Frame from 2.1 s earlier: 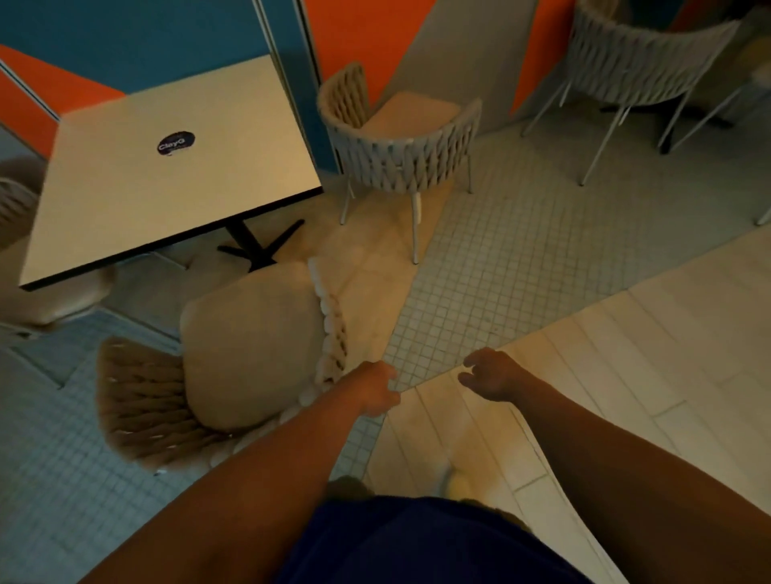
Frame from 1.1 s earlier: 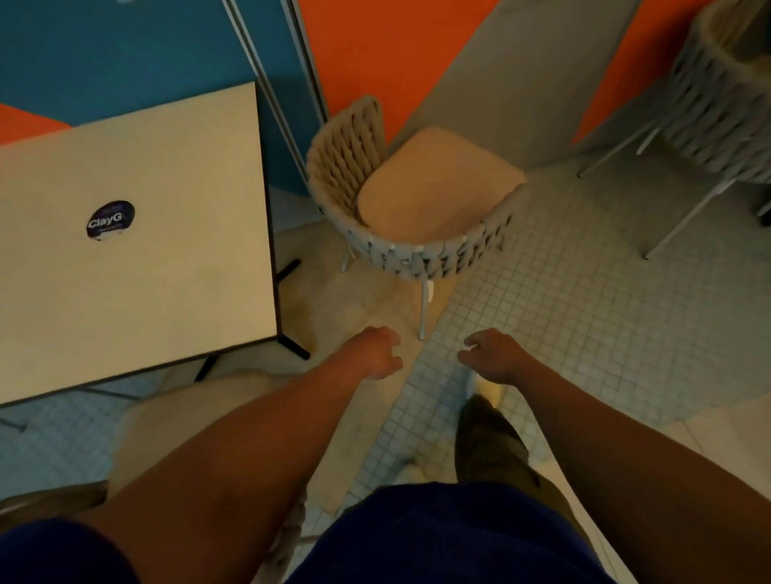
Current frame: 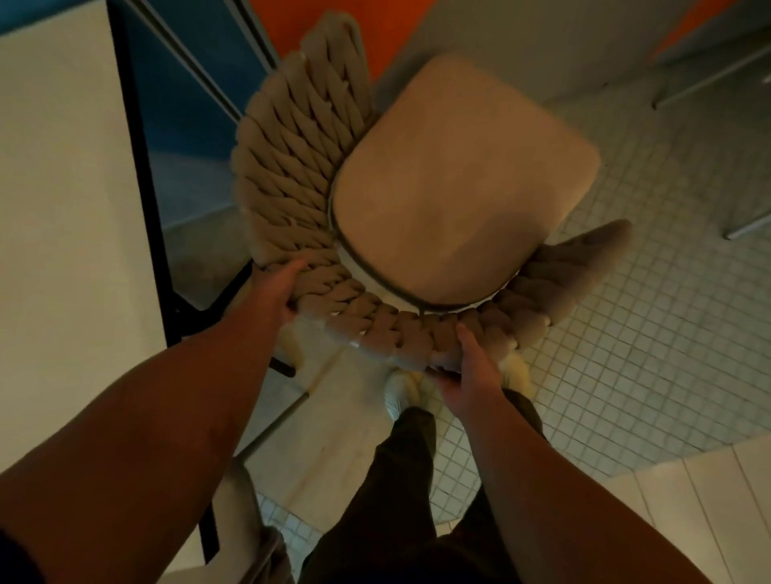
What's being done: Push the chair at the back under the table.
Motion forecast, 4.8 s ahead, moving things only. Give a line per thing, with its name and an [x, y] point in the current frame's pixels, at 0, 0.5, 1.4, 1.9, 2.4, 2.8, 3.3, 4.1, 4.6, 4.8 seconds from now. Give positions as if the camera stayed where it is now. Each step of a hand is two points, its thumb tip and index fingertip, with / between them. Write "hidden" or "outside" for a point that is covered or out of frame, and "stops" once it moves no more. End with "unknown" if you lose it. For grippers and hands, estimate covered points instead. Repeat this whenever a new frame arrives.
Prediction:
gray woven armchair: [428, 217] [430, 222] [417, 224] [415, 224] [416, 223] [419, 226] [424, 242] stops
left hand: [316, 257]/[290, 261] [314, 289]/[298, 276] [394, 346]/[379, 347] [384, 334]/[307, 302] [393, 376]/[372, 322] [408, 376]/[377, 338] [494, 380]/[443, 358] [485, 372]/[447, 370] [450, 368]/[424, 378] [449, 369]/[424, 372]
right hand: [447, 328]/[452, 334] [462, 345]/[472, 340] [549, 278]/[558, 268] [562, 290]/[587, 255] [476, 353]/[496, 329] [493, 362]/[511, 326] [568, 331]/[586, 293] [608, 296]/[596, 273] [564, 290]/[558, 284] [555, 303]/[548, 293]

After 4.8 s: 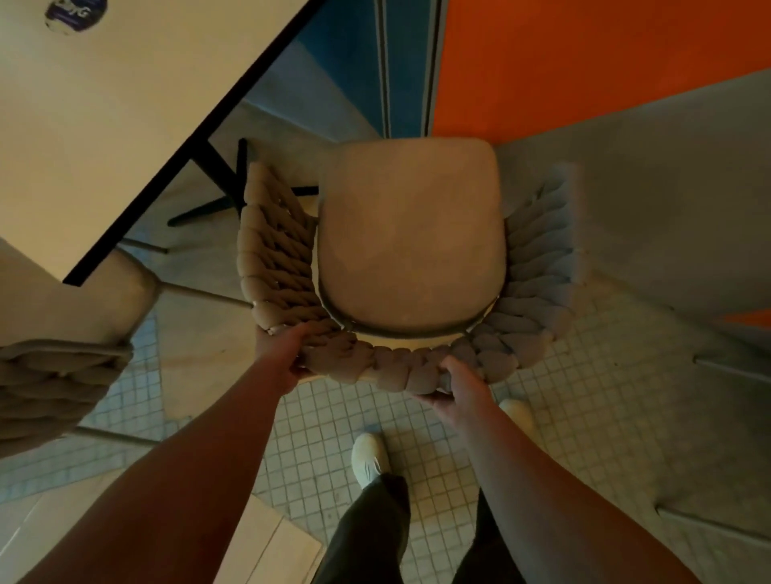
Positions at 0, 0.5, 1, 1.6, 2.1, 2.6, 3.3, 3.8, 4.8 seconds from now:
gray woven armchair: [411, 265] [423, 257] [419, 241] [424, 240] [421, 238] [439, 224] [431, 201] [432, 196] [443, 172]
left hand: [319, 328]/[305, 316] [344, 340]/[316, 328] [373, 335]/[342, 340] [449, 353]/[416, 340] [455, 363]/[413, 327] [487, 347]/[436, 321] [515, 284]/[453, 289] [458, 276]/[415, 283] [437, 282]/[401, 302]
right hand: [431, 362]/[438, 356] [464, 350]/[468, 343] [494, 315]/[495, 312] [480, 311]/[504, 308] [505, 339]/[478, 316] [531, 316]/[508, 304] [537, 245]/[504, 245] [524, 208]/[523, 210] [542, 168]/[536, 161]

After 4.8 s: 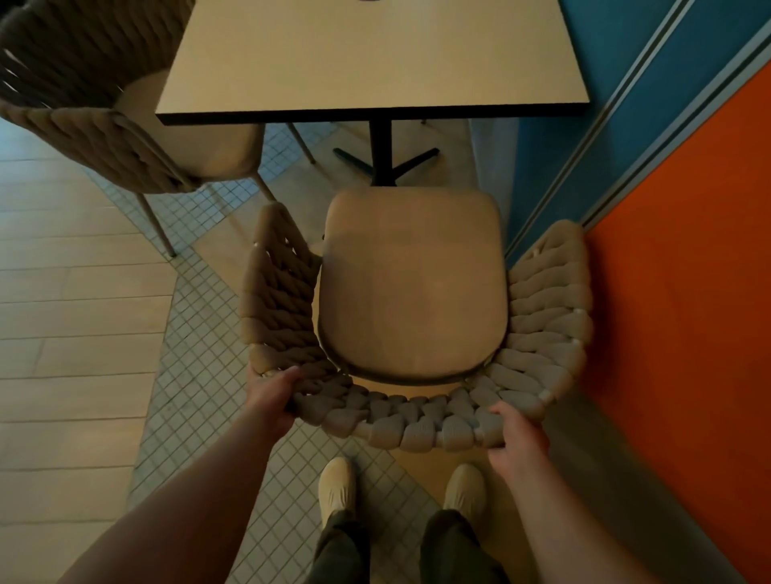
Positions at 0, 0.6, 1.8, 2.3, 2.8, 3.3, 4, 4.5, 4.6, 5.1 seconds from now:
gray woven armchair: [414, 313] [422, 330] [427, 352] [431, 362] [432, 331] [426, 303] [429, 279] [428, 277] [429, 278] [430, 287]
left hand: [303, 371]/[275, 350] [313, 396]/[287, 375] [323, 433]/[297, 404] [330, 448]/[299, 416] [333, 403]/[313, 382] [328, 363]/[312, 349] [331, 338]/[310, 323] [338, 335]/[314, 322] [339, 333]/[309, 320] [342, 357]/[314, 334]
right hand: [482, 408]/[501, 399] [506, 426]/[527, 420] [509, 460]/[529, 439] [521, 468]/[540, 446] [516, 422]/[534, 404] [507, 381]/[523, 368] [504, 356]/[523, 346] [503, 349]/[520, 346] [503, 345]/[518, 343] [503, 375]/[523, 354]

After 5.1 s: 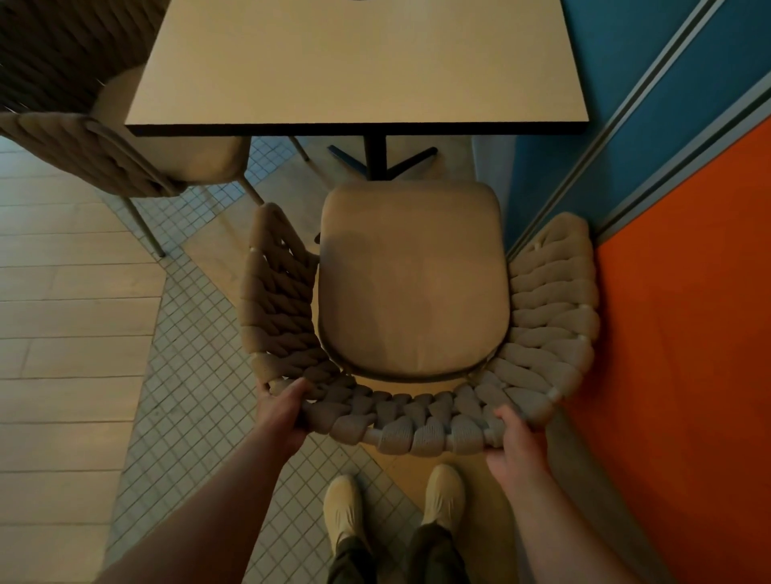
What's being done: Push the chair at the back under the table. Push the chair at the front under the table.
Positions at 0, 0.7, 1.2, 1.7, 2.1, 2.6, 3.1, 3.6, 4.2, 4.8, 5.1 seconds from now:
gray woven armchair: [416, 313] [420, 284] [421, 271] [420, 273] [418, 269] [418, 265] [389, 274] stops
left hand: [319, 390]/[292, 363] [323, 342]/[294, 326] [330, 324]/[298, 309] [326, 327]/[296, 314] [321, 317]/[291, 306] [338, 338]/[325, 340] [328, 477]/[328, 432] [164, 505]/[173, 459] outside outside outside
right hand: [486, 413]/[509, 388] [486, 369]/[500, 352] [488, 347]/[499, 338] [486, 350]/[497, 340] [481, 347]/[490, 338] [489, 350]/[498, 351] [423, 440]/[443, 413] [243, 453]/[284, 405] outside/[51, 368] outside outside

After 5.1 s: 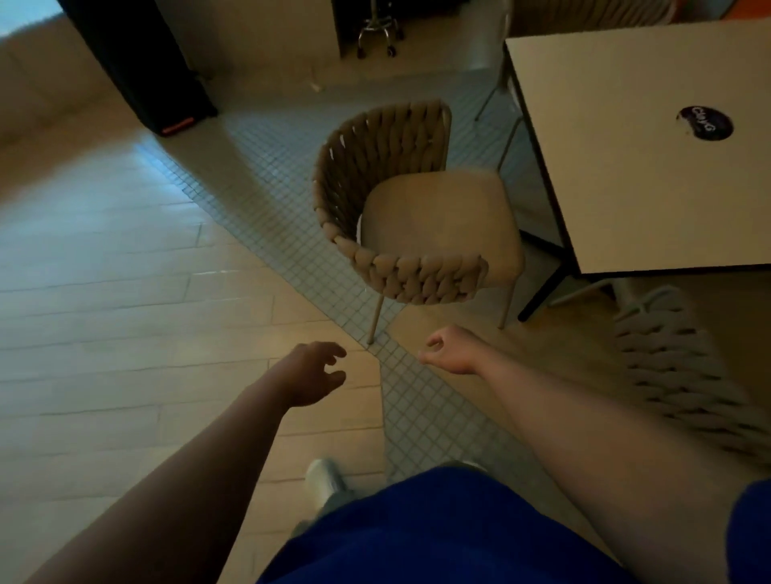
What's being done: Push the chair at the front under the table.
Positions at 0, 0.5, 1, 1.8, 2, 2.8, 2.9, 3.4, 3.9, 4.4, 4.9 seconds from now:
gray woven armchair: [422, 219] [422, 219] [422, 219] [422, 219] [422, 219] [407, 216] [410, 216] [447, 215] [447, 203] [451, 210] [460, 215]
left hand: [343, 374]/[343, 352] [259, 263]/[275, 250] [255, 171]/[274, 169] [301, 153]/[317, 159] [302, 160]/[322, 164] [315, 168]/[337, 178] [320, 167]/[340, 178] [365, 171]/[383, 179] [377, 156]/[380, 159] [386, 158]/[392, 140] [397, 164]/[412, 147]
right hand: [414, 352]/[429, 339] [330, 283]/[357, 286] [312, 199]/[334, 216] [304, 174]/[319, 193] [304, 192]/[331, 204] [320, 209]/[330, 211] [324, 211]/[334, 212] [373, 216]/[381, 213] [371, 206]/[378, 203] [394, 213]/[393, 240] [405, 223]/[407, 247]

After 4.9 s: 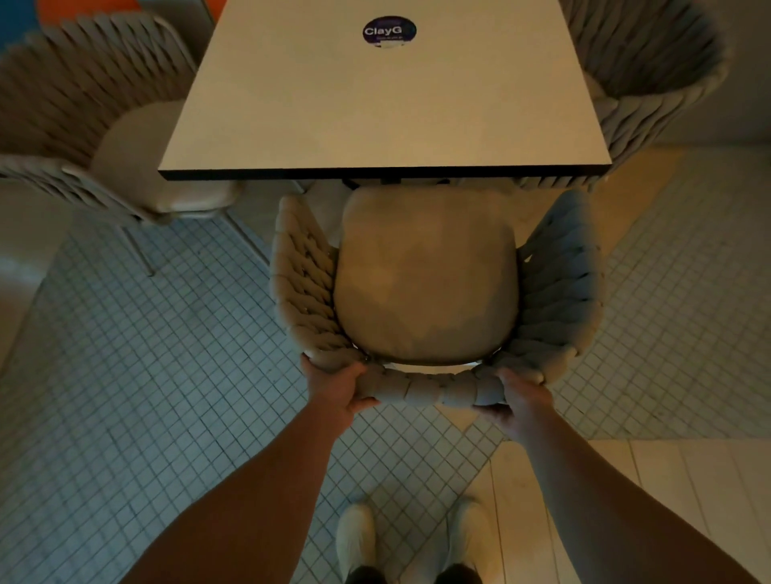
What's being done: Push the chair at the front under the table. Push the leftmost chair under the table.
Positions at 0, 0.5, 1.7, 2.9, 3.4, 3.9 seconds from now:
gray woven armchair: [430, 295] [428, 299] [420, 316] [419, 306] [426, 282] [426, 282]
left hand: [368, 372]/[319, 344] [369, 381]/[330, 353] [356, 406]/[321, 377] [353, 390]/[329, 386] [354, 502]/[343, 460] [275, 574]/[273, 525]
right hand: [488, 371]/[509, 375] [491, 378]/[503, 381] [482, 403]/[497, 407] [478, 401]/[492, 401] [418, 481]/[443, 447] [336, 522]/[358, 472]

